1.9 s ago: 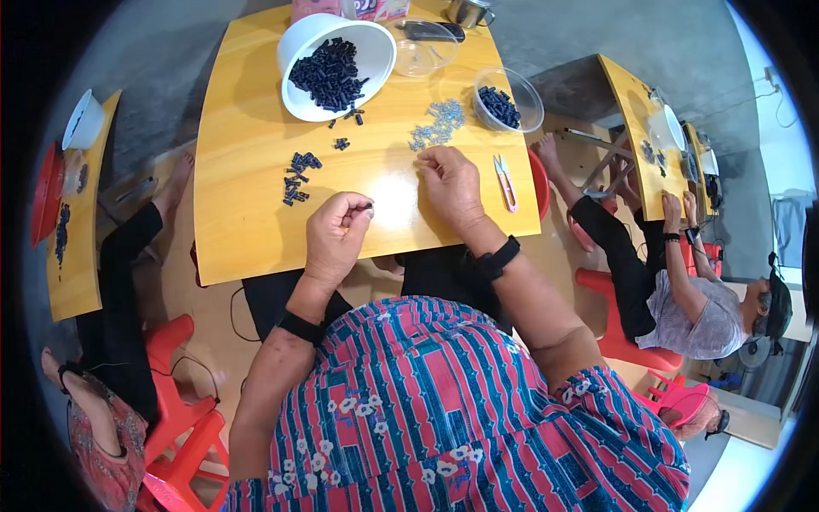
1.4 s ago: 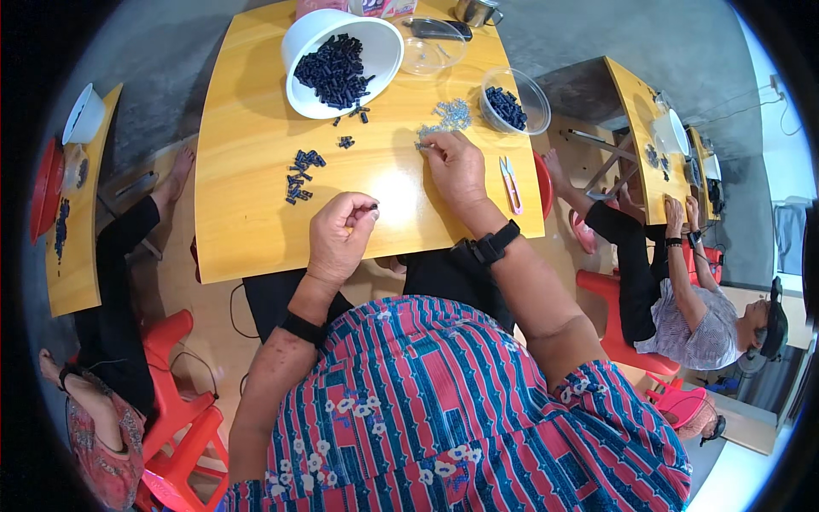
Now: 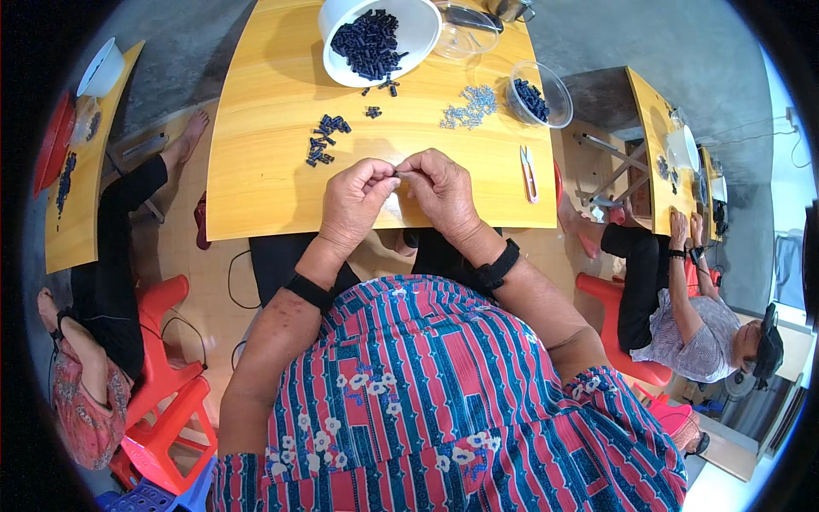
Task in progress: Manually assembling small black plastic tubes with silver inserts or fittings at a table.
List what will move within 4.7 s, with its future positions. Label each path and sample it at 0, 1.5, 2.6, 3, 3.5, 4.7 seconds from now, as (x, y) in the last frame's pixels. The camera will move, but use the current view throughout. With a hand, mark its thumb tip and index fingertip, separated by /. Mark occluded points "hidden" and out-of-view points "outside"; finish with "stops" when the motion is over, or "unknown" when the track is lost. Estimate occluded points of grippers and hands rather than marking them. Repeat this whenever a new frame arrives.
small black plastic tube: (375, 114) (375, 114) (405, 139) (409, 167) (405, 169) (401, 174)
right hand: (405, 177)/(403, 170) (408, 125)/(394, 112) (409, 145)/(402, 137) (411, 168)/(403, 163) (408, 168)/(401, 165) (407, 177)/(399, 169)

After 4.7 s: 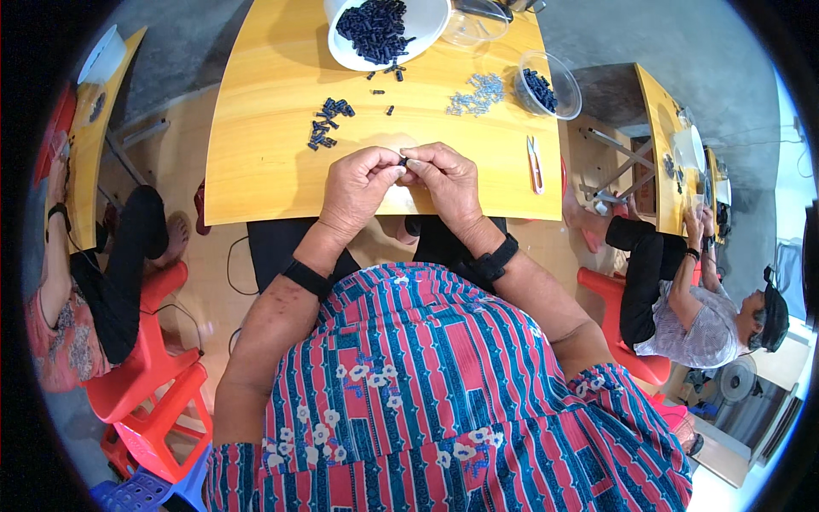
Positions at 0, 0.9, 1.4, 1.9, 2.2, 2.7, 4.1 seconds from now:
small black plastic tube: (401, 163) (425, 183) hidden hidden hidden hidden hidden
left hand: (398, 169)/(396, 166) (418, 197)/(418, 188) (415, 193)/(412, 170) (415, 193)/(413, 172) (421, 202)/(414, 186) (414, 192)/(408, 179) (410, 188)/(413, 184)
right hand: (411, 163)/(402, 155) (431, 145)/(425, 130) (379, 155)/(370, 140) (377, 167)/(371, 149) (369, 176)/(369, 152) (364, 185)/(368, 153) (509, 108)/(521, 92)

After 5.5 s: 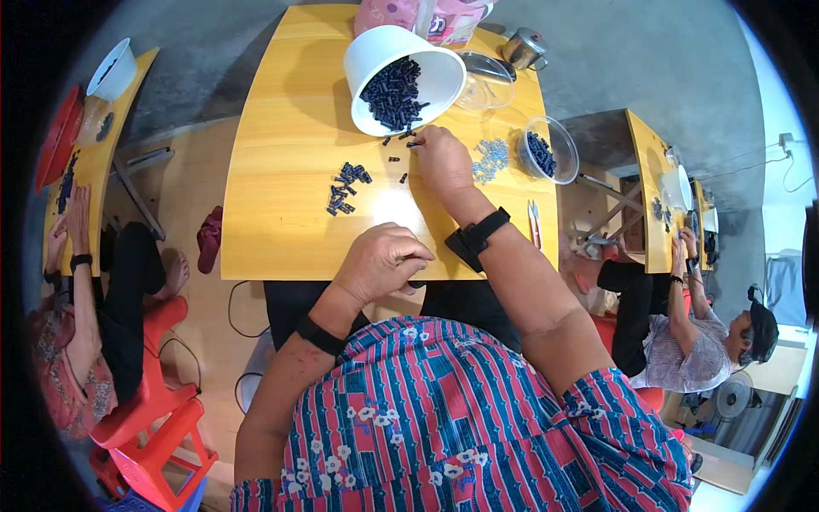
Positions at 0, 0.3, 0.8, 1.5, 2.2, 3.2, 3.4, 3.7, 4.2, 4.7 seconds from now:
small black plastic tube: (413, 145) (418, 172) (429, 237) (424, 234) (424, 241) stops
left hand: (423, 261)/(421, 260) (420, 258)/(423, 256) (416, 237)/(415, 235) (411, 234)/(410, 234) (414, 243)/(407, 242) (413, 249)/(410, 245) stops
right hand: (418, 147)/(422, 143) (424, 176)/(421, 179) (436, 236)/(437, 229) (430, 228)/(426, 224) (427, 238)/(424, 233) (488, 189)/(485, 185) (489, 196)/(485, 192) (486, 193)/(482, 185) (478, 194)/(477, 191) (473, 195)/(471, 197)

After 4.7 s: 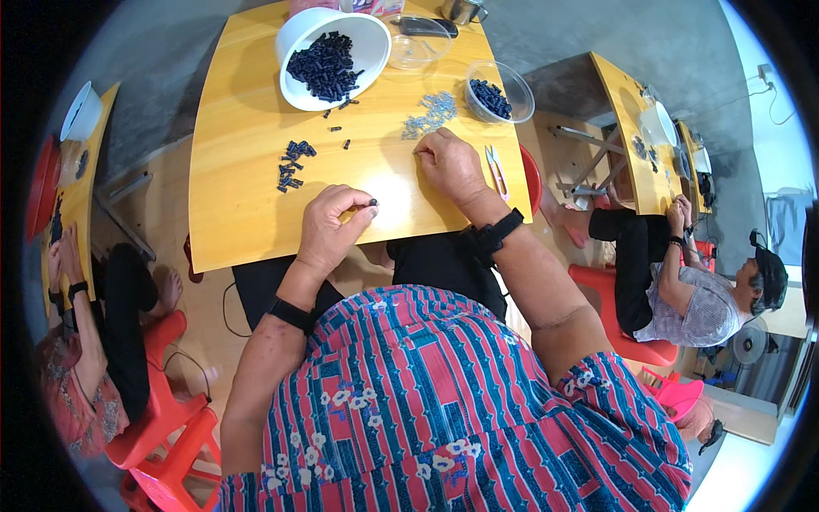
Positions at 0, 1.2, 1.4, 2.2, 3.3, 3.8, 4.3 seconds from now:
tiny silver insert: (415, 154) (375, 191) (375, 192) hidden hidden hidden hidden
right hand: (425, 152)/(425, 155) (385, 190)/(383, 182) (385, 196)/(385, 186) (386, 201)/(382, 193) (373, 208)/(375, 193) (365, 149)/(345, 143) (365, 159)/(356, 150)

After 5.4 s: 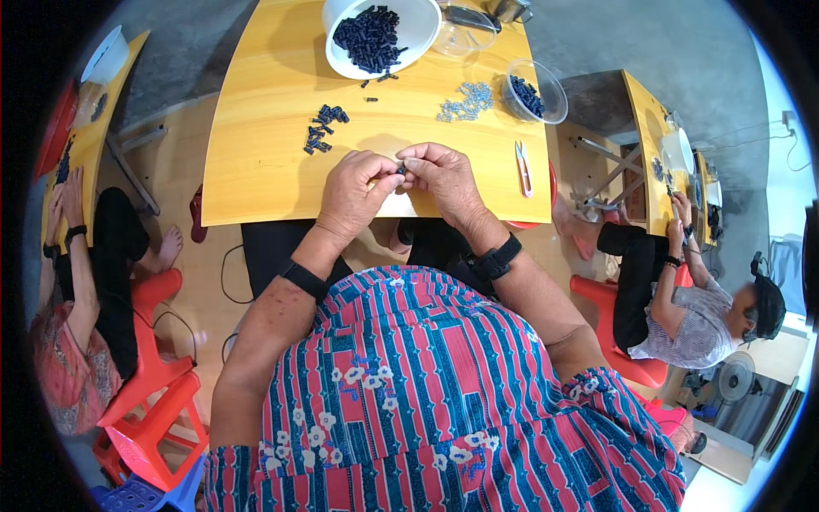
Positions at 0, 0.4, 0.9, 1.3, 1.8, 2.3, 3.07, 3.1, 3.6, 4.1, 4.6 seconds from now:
small black plastic tube: (399, 170) (400, 172) (401, 173) (401, 173) (399, 172) (404, 186) stops
left hand: (397, 178)/(393, 173) (398, 179)/(392, 174) (397, 182)/(389, 177) (396, 181)/(391, 176) (397, 180)/(392, 176) (401, 191)/(398, 186) stops
right hand: (407, 160)/(399, 158) (406, 162)/(400, 160) (403, 171)/(403, 165) (411, 169)/(400, 165) (409, 164)/(399, 164) (407, 177)/(406, 177) (418, 185)/(416, 180) (418, 185)/(416, 180) (407, 178)/(410, 171) (418, 162)/(417, 165) (413, 122)/(404, 122)

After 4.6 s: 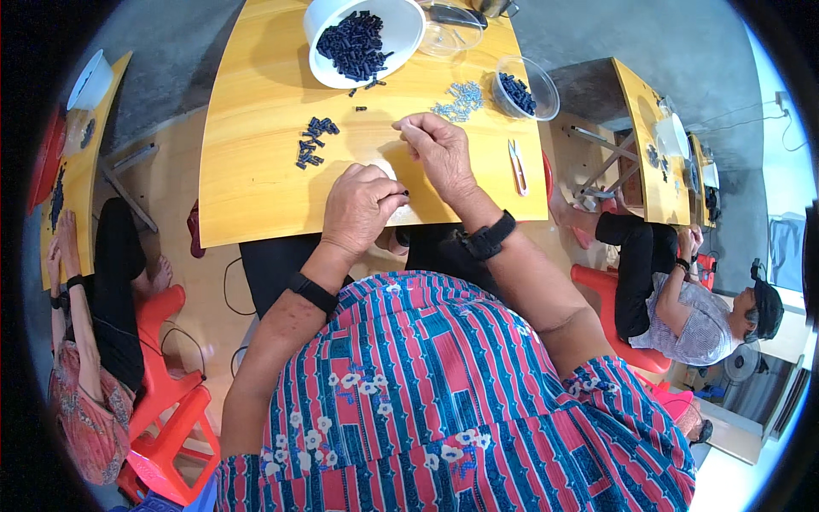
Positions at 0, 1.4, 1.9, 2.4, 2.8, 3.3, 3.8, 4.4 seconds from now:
small black plastic tube: (404, 193) (384, 207) (384, 195) (384, 195) (385, 194) (386, 195) (380, 198) (388, 196)
small black plastic tube: hidden hidden (393, 175) (388, 190) (389, 191) stops
left hand: (401, 200)/(397, 195) (381, 216)/(378, 210) (384, 203)/(379, 198) (385, 203)/(376, 195) (384, 203)/(377, 195) stops
right hand: (403, 130)/(395, 129) (386, 182)/(384, 167) (395, 174)/(389, 172) (391, 187)/(386, 188) (394, 190)/(393, 188) (394, 189)/(392, 187) (393, 200)/(390, 199) (398, 197)/(393, 189)

